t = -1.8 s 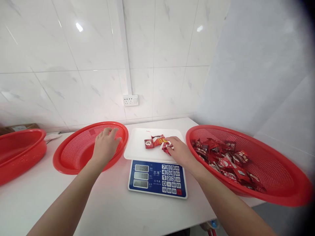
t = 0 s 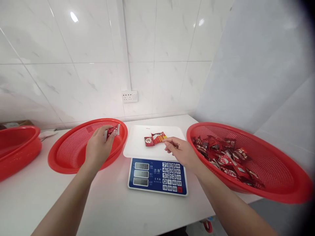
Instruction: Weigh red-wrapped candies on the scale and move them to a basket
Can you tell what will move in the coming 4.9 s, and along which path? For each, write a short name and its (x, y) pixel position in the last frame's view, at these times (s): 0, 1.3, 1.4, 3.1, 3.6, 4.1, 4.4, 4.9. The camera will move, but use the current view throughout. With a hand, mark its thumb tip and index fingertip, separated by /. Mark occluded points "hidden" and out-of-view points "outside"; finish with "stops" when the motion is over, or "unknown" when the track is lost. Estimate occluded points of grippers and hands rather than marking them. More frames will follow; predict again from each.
red and white candy packet: (113, 131) (114, 143) stops
red and yellow candy packet: (159, 138) (152, 143) (156, 145) (90, 151) stops
small dark red candy packet: (149, 141) (142, 144) (143, 145) hidden hidden hidden hidden hidden
red candy with white emblem: hidden hidden hidden hidden hidden (208, 123) (161, 123) (153, 136)
left hand: (116, 133)/(114, 129) (149, 141)/(143, 128) (150, 143)/(146, 131) unknown
right hand: (165, 142)/(162, 143) (155, 141)/(155, 134) (156, 140)/(156, 137) (204, 165)/(194, 148) (208, 157)/(204, 153) (212, 133)/(213, 127) (174, 134)/(165, 130) (171, 129)/(165, 122)

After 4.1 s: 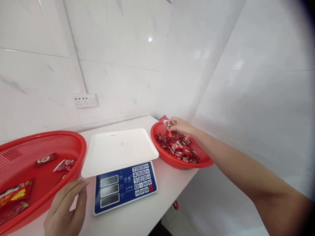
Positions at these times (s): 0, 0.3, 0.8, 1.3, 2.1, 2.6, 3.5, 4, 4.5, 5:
red candy with white emblem: (165, 122) (127, 129) (120, 143) stops
orange-red candy packet: hidden hidden hidden hidden hidden hidden hidden (147, 134) (115, 151) (115, 151)
red candy with gold lettering: hidden (144, 142) (142, 138) (146, 150) (113, 191) (114, 198) (111, 198) (109, 198) (121, 213) (129, 214)
maroon candy packet: hidden hidden hidden (149, 132) (116, 207) (114, 214) (113, 214) (110, 213) (119, 232) (121, 231)
right hand: (169, 131)/(168, 126) (140, 137)/(131, 135) (137, 133)/(130, 127) (140, 143)/(141, 132) (123, 151)/(127, 137) (160, 136)/(158, 125) (189, 159)/(182, 151) (149, 133)/(148, 134) (151, 145)/(147, 143) (139, 210)/(141, 213)

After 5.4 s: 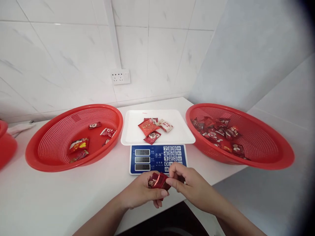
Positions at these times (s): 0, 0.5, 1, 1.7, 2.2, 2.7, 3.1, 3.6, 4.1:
red candy with gold lettering: (160, 182) (167, 180) (168, 132) (165, 128) stops
maroon candy packet: (153, 183) (150, 177) (154, 180) (157, 188) (163, 187) (174, 179) (241, 137) hidden hidden
left hand: (168, 193)/(164, 186) (164, 186)/(159, 181) (164, 187)/(160, 182) (168, 199)/(164, 199) (169, 195)/(166, 199) (166, 186)/(165, 191) (158, 174)/(159, 172) (161, 140)/(159, 127) (157, 135)/(152, 125)
right hand: (167, 177)/(173, 181) (168, 182)/(173, 189) (179, 130)/(180, 128) (162, 187)/(164, 187) (164, 184)/(169, 190) (179, 174)/(181, 180) (232, 135)/(232, 133) (171, 138)/(166, 127) (168, 135)/(164, 128)

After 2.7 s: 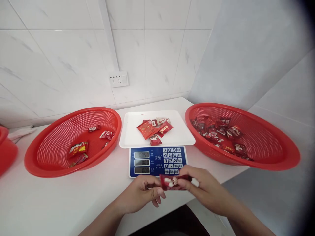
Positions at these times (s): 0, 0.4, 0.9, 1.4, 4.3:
maroon candy packet: (173, 182) (242, 137) hidden hidden hidden
left hand: (165, 190)/(165, 195) (157, 177)/(158, 176) (160, 142)/(158, 129) (156, 136)/(151, 126) (140, 137)/(143, 135)
right hand: (179, 177)/(180, 184) (232, 136)/(233, 134) (170, 140)/(164, 129) (168, 137)/(163, 130) (199, 118)/(194, 117)

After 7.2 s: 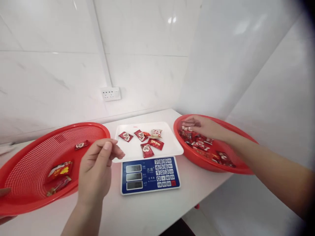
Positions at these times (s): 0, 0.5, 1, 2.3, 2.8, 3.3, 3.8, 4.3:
red candy with white emblem: (147, 150) (147, 150) (147, 150) (147, 150) (148, 152) (151, 138) (137, 142) (96, 160)
red candy with white emblem: (126, 136) (126, 136) (126, 136) (128, 137) (92, 162) hidden hidden hidden
red candy with white emblem: hidden (137, 151) (137, 151) (137, 151) (137, 151) (139, 139) (127, 140) (88, 164)
left hand: (110, 144)/(115, 143) (100, 145)/(107, 145) (89, 146)/(96, 140) (131, 136)/(129, 132) (111, 141)/(113, 133) (139, 146)/(140, 144) (135, 138)/(133, 136) (98, 151)/(92, 142)

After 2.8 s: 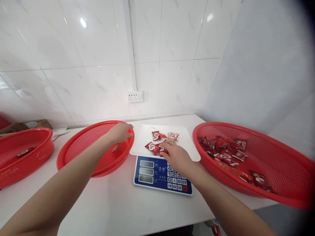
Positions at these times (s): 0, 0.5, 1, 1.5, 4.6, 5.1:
red candy with white emblem: (161, 150) (166, 138) (152, 138) (119, 148) hidden hidden
red candy with white emblem: (152, 147) (155, 136) (144, 135) (113, 149) hidden hidden
handful of red candies: hidden hidden hidden hidden (232, 150) (221, 149)
left hand: (131, 135)/(133, 129) (154, 143)/(155, 142) (151, 134)/(149, 133) (121, 141)/(117, 134) (139, 157)/(138, 147) (137, 160)/(136, 152)
right hand: (163, 151)/(159, 147) (171, 140)/(166, 136) (167, 139)/(165, 134) (175, 148)/(171, 142) (230, 149)/(226, 148) (227, 160)/(214, 144)

